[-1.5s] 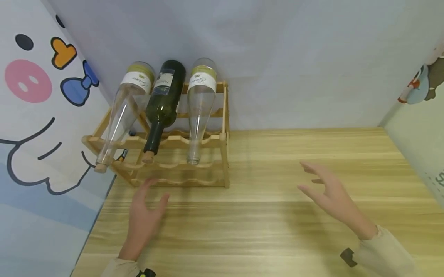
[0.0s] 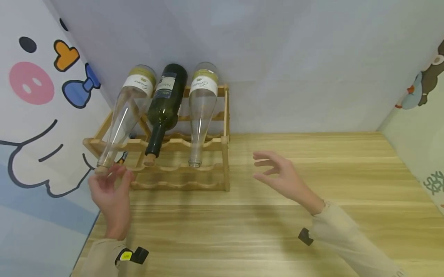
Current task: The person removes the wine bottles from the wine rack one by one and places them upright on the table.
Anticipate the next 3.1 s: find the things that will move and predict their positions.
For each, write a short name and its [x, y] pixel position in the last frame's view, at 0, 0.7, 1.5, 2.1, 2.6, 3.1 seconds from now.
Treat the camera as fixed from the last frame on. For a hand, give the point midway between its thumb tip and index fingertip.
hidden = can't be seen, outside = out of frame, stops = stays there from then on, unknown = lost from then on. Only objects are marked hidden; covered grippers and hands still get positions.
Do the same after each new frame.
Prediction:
clear glass wine bottle with cork: [128, 112] [128, 112] [129, 113] [125, 112] [125, 108] [116, 102]
left hand: [123, 167] [116, 155] [117, 147] [113, 142] [113, 131] [98, 122]
right hand: [249, 163] [230, 157] [220, 156] stops

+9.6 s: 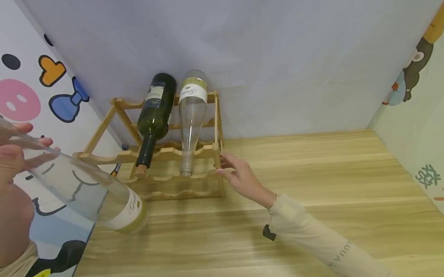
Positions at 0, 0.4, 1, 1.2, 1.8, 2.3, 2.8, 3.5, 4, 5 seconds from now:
clear glass wine bottle with cork: hidden hidden [116, 200] [123, 203] [139, 203] [146, 205] [150, 207] [155, 210] stops

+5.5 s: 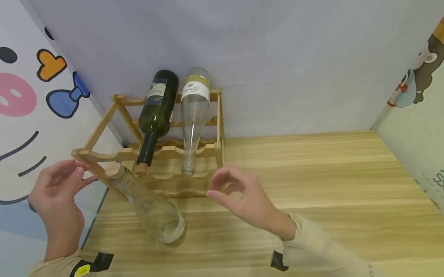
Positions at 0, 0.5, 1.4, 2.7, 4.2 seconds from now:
clear glass wine bottle with cork: [154, 210] [154, 210] [154, 210] [156, 209] [191, 202]
left hand: [86, 163] [78, 155] [95, 152] stops
right hand: [208, 186] [188, 198] [141, 191] [137, 194] [177, 187]

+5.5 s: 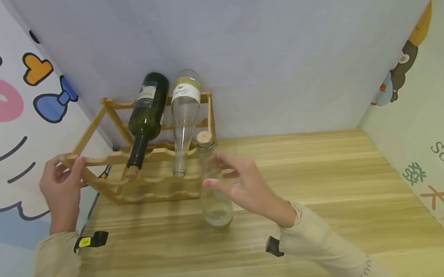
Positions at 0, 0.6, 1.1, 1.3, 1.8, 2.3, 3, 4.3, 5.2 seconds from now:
clear glass wine bottle with cork: [214, 187] [222, 174] [229, 167] [230, 163] [237, 155] [236, 145] [233, 135] [233, 130] [233, 130]
right hand: [202, 171] [213, 160] [219, 150] [221, 147] [228, 139] [227, 128] [223, 120] [226, 113] [229, 115]

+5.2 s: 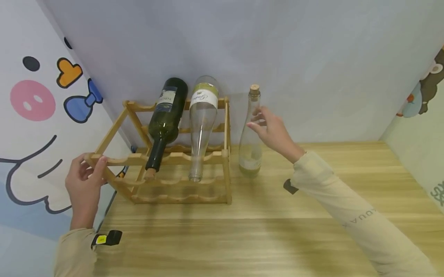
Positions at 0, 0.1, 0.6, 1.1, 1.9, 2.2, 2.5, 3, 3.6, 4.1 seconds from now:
left hand: [106, 156] [105, 156] [106, 155] [105, 155] [113, 152] [127, 152] [139, 156] [150, 159] [163, 157] [168, 156]
right hand: [246, 121] [245, 121] [246, 121] [250, 117] [239, 136] [231, 147] [225, 158] [223, 163] stops

